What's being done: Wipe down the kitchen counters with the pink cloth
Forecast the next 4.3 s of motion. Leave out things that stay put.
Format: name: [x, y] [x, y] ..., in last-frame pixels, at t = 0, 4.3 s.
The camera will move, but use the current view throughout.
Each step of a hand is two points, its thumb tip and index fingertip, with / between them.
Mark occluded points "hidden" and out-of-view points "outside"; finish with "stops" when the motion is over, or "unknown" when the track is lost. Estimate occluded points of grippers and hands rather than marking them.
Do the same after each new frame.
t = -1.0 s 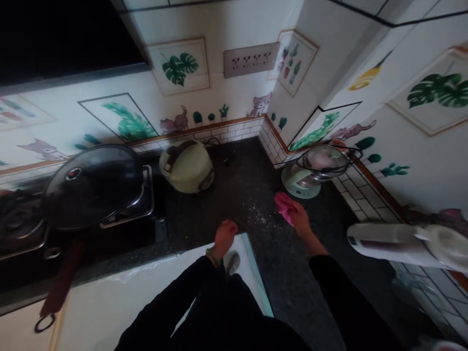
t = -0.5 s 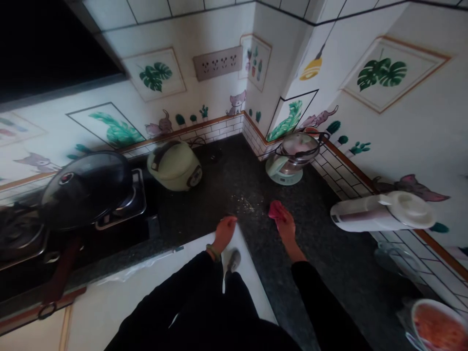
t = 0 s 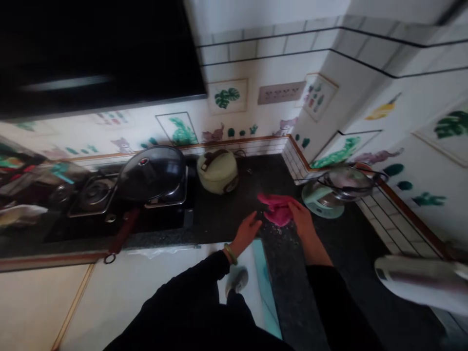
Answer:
pale green rice cooker: [218, 172] [230, 170]
left hand: [260, 222]/[257, 212] [224, 168]/[221, 159]

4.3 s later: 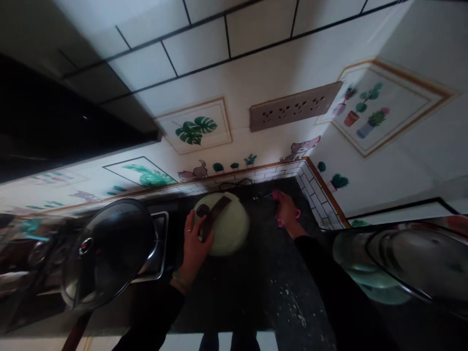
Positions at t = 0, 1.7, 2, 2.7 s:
pink cloth: hidden [269, 222] [284, 236] [279, 248]
pale green rice cooker: [222, 223] [222, 224] [221, 224] [235, 218]
left hand: [210, 230]/[206, 217] [212, 229]/[206, 216] [212, 228]/[206, 215] [228, 227]/[212, 211]

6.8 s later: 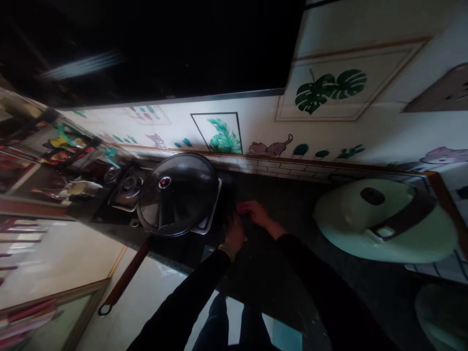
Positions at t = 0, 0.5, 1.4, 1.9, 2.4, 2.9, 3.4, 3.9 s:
pink cloth: [242, 209] [242, 219] [242, 243] [228, 274] [163, 263] [215, 271] [239, 271] [245, 265]
left hand: [244, 239]/[242, 217] [236, 280]/[244, 282] [220, 281]/[220, 260] [227, 302]/[232, 278] [168, 274]/[175, 261] [215, 275]/[223, 270] [246, 292]/[249, 279] [255, 281]/[255, 267]

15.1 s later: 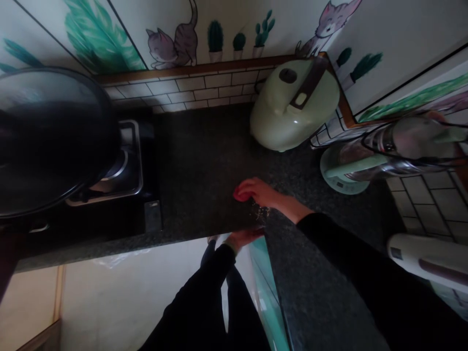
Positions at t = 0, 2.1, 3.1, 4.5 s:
pink cloth: [242, 194] [258, 200] [267, 197] [264, 222]
right hand: [250, 191]/[237, 193] [269, 199]/[253, 193] [274, 205]/[263, 193] [262, 234]/[262, 209]

